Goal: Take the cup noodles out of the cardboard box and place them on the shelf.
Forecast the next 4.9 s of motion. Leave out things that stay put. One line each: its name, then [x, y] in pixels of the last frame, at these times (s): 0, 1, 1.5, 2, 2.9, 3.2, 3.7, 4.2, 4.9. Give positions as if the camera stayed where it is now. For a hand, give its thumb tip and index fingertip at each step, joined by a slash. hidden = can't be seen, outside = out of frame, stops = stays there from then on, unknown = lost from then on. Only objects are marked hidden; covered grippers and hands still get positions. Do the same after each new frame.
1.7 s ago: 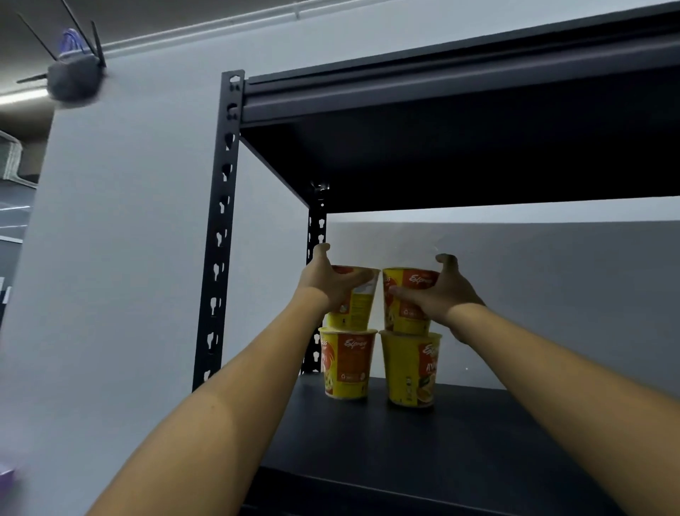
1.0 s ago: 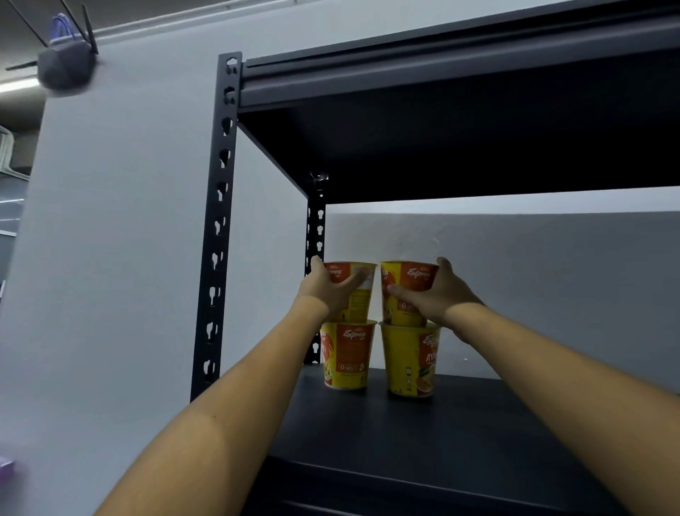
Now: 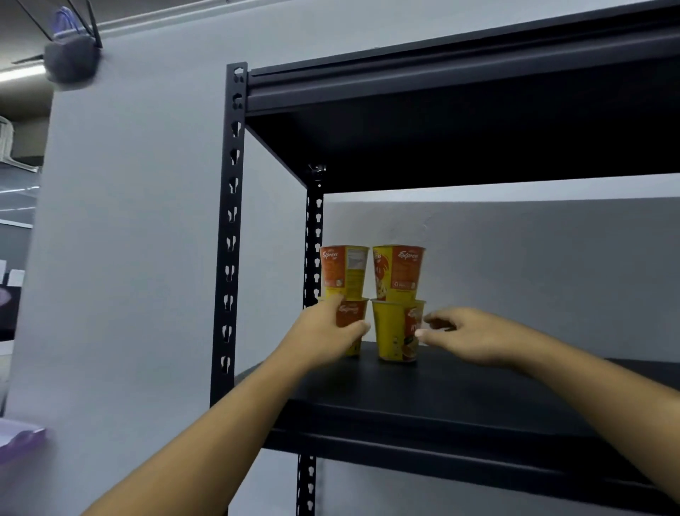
left hand: [370, 317]/[356, 292] [547, 504]/[516, 442] unknown
right hand: [414, 328]/[422, 314] outside/[568, 462] unknown

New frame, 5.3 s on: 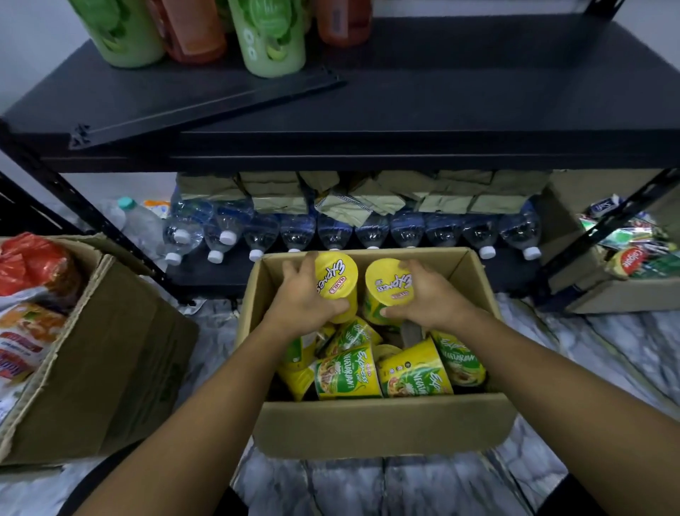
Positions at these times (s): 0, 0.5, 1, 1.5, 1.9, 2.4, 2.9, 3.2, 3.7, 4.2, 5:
yellow and green noodle cup: [335, 283] [340, 288] [341, 293] [342, 298] [335, 288] [268, 182] hidden hidden hidden hidden hidden
yellow and green noodle cup: [460, 357] [463, 345] [438, 291] [435, 292] [432, 280] [520, 120] hidden hidden hidden hidden hidden
left hand: [345, 303]/[315, 250] [352, 313]/[325, 268] [354, 308]/[323, 266] [357, 310]/[323, 265] [357, 314]/[322, 263] [311, 256]/[248, 155] unknown
right hand: [382, 313]/[399, 265] [430, 341]/[429, 296] [414, 290]/[429, 260] [413, 304]/[428, 254] [410, 301]/[425, 251] [443, 240]/[495, 99] unknown

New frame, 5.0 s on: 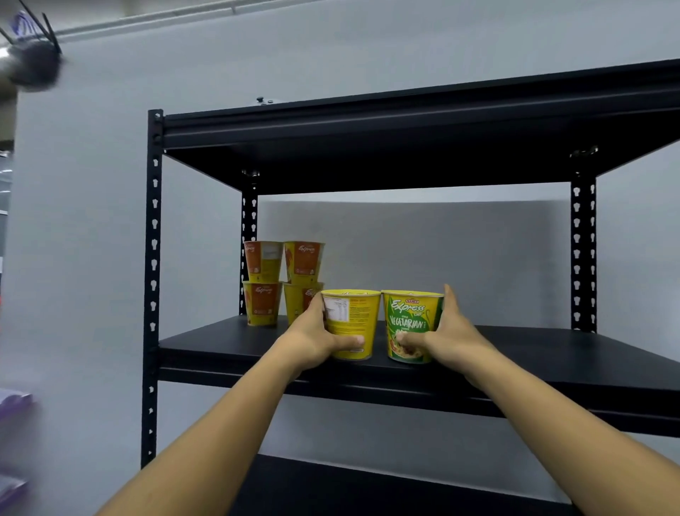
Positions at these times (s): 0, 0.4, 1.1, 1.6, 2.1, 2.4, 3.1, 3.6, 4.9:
yellow and green noodle cup: [351, 323] [351, 317] [353, 308] [354, 308] [355, 307] [356, 307] [360, 307] [354, 309] hidden
yellow and green noodle cup: [411, 326] [404, 319] [402, 311] [402, 311] [401, 310] [401, 309] [406, 309] [401, 310] hidden
left hand: [364, 342]/[342, 302] [364, 335]/[340, 302] [356, 320]/[344, 307] [357, 319]/[341, 300] [356, 318]/[341, 298] [358, 318]/[342, 307] [358, 322]/[347, 318] [359, 337]/[351, 336] outside
right hand: [397, 336]/[446, 283] [390, 331]/[432, 286] [378, 318]/[423, 293] [393, 329]/[417, 309] [395, 325]/[415, 315] [394, 324]/[417, 320] [400, 327]/[421, 325] [385, 337]/[408, 342] outside

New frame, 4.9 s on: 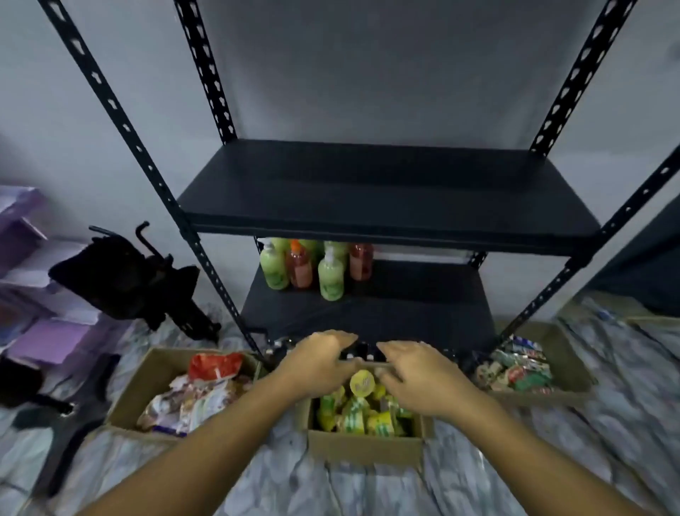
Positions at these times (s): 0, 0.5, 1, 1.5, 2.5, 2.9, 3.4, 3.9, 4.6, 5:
yellow and green noodle cup: [352, 422] [352, 422] [352, 422] [351, 428] [357, 420] [356, 419] [358, 416] [357, 412] [354, 405] [348, 357]
yellow and green noodle cup: [382, 425] [382, 425] [382, 425] [381, 430] [377, 422] [377, 421] [379, 421] [379, 421] [387, 405] [391, 357]
left hand: [362, 359]/[355, 332] [335, 411]/[329, 406] [354, 415]/[350, 401] [369, 425]/[366, 401] [361, 433]/[357, 402] [351, 427]/[357, 398] [356, 427]/[357, 406] [358, 426]/[352, 395] [364, 421]/[347, 385] [363, 380]/[343, 328]
right hand: [376, 366]/[376, 338] [375, 416]/[383, 403] [380, 413]/[389, 409] [379, 414]/[393, 419] [370, 436]/[377, 407] [368, 437]/[379, 405] [371, 437]/[381, 405] [372, 437]/[381, 405] [377, 422]/[392, 385] [377, 378]/[410, 334]

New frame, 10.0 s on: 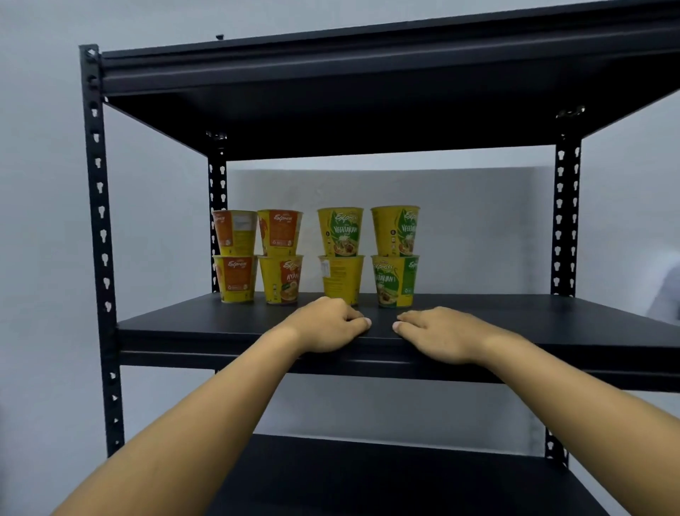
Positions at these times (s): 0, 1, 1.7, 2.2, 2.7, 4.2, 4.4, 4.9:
left hand: [371, 317]/[366, 322] outside outside outside outside outside outside outside
right hand: [393, 319]/[396, 320] outside outside outside outside outside outside outside

